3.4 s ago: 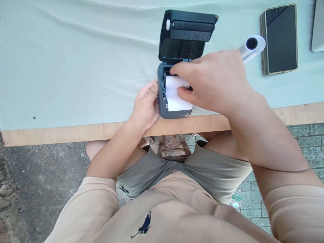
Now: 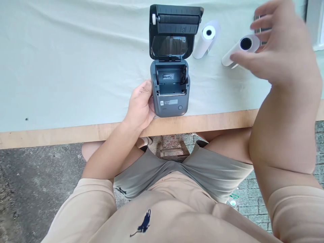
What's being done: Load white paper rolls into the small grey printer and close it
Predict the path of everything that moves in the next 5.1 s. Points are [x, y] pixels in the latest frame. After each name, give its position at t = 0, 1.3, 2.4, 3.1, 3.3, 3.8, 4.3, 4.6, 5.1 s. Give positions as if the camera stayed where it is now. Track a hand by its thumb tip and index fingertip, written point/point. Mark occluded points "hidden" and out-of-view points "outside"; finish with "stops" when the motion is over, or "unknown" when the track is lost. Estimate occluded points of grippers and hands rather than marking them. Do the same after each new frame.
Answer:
white paper roll with wide black core: [239, 51] [196, 64] [174, 81] [172, 87] [171, 87] [170, 86] [172, 86] [175, 88] [173, 103]
left hand: [150, 79]/[163, 82] [150, 79]/[163, 82] [152, 80]/[164, 79] [150, 78]/[161, 84] [150, 79]/[161, 85] [148, 76]/[159, 82] [170, 100]/[164, 82] [171, 102]/[166, 84] [170, 100]/[165, 84]
right hand: [231, 65]/[249, 20] [188, 80]/[184, 55] [177, 81]/[175, 80] [175, 91]/[179, 96] [175, 99]/[179, 104] [171, 112]/[175, 106] [191, 93]/[192, 83] [213, 21]/[196, 15] [183, 94]/[180, 93]

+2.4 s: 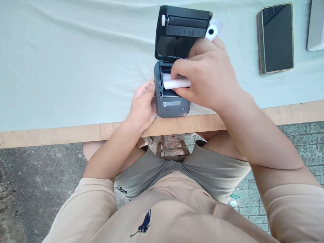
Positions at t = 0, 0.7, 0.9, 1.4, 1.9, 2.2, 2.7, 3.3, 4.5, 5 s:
white paper roll with wide black core: [176, 81] [173, 87] [173, 87] [171, 86] [174, 86] [177, 88] [175, 103] [175, 105] stops
left hand: [153, 80]/[166, 79] [152, 78]/[163, 84] [152, 79]/[162, 85] [149, 76]/[161, 82] [172, 100]/[166, 82] [173, 102]/[168, 84] [171, 100]/[167, 84] [164, 87]/[168, 82] [151, 76]/[165, 82] [151, 76]/[165, 80]
right hand: [179, 81]/[177, 80] [177, 91]/[181, 96] [177, 99]/[181, 104] [173, 112]/[176, 106] [193, 93]/[194, 84] [216, 21]/[199, 15] [185, 94]/[182, 94] [180, 92]/[181, 59] [171, 100]/[165, 70] [162, 117]/[161, 74]

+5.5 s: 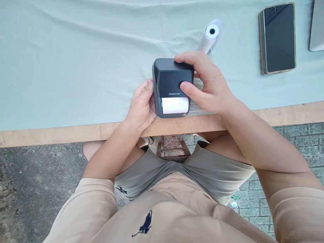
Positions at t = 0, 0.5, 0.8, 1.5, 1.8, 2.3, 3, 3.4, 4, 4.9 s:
white paper roll with wide black core: [175, 105] [174, 106] [175, 93] [177, 86] [176, 85] [175, 87] [186, 72] [258, 18] [239, 40] [220, 66]
right hand: [180, 86]/[172, 64] [176, 100]/[172, 63] [184, 75]/[181, 57] outside/[197, 38] [223, 7]/[211, 31] [182, 87]/[183, 82] [191, 84]/[184, 69] [259, 38]/[251, 38] [228, 51]/[235, 41] [210, 52]/[213, 10]

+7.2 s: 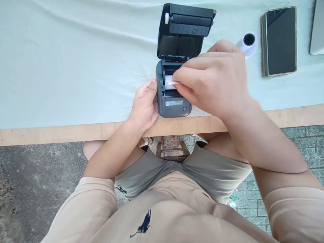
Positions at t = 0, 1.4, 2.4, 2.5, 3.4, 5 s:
white paper roll with narrow core: [174, 81] [175, 84] [177, 91] [177, 102] [178, 104] [176, 107]
left hand: [154, 77]/[167, 84] [168, 88]/[169, 80] [173, 93]/[170, 83] [174, 94]/[170, 83] [169, 86]/[171, 81] [168, 89]/[169, 83]
right hand: [181, 75]/[186, 87] [171, 114]/[175, 114] [187, 82]/[187, 80] [184, 89]/[184, 90] [182, 93]/[183, 59] unknown

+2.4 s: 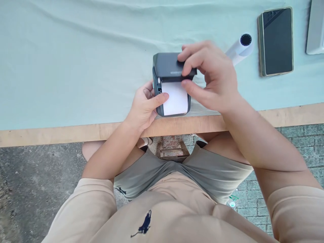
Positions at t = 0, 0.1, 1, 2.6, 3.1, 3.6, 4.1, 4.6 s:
white paper roll with narrow core: [175, 91] [176, 102] [176, 104] [174, 107] stops
left hand: [171, 93]/[168, 83] [172, 94]/[168, 83] [167, 86]/[169, 81] [166, 89]/[167, 83] [151, 78]/[165, 82] stops
right hand: [185, 82]/[184, 80] [182, 89]/[182, 90] [180, 93]/[180, 59] unknown

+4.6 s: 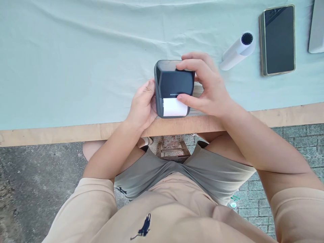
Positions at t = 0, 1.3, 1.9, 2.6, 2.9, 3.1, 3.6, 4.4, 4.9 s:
white paper roll with narrow core: [175, 107] [178, 88] [177, 87] [177, 85] [177, 86] [176, 85] [176, 87] [185, 76] [230, 48]
right hand: [177, 98]/[174, 71] [197, 45]/[192, 44] [224, 1]/[202, 9] [210, 44]/[197, 32] [204, 57]/[191, 52] [183, 81]/[176, 78] [183, 85]/[181, 82] [190, 86]/[182, 68] [235, 51]/[211, 44]

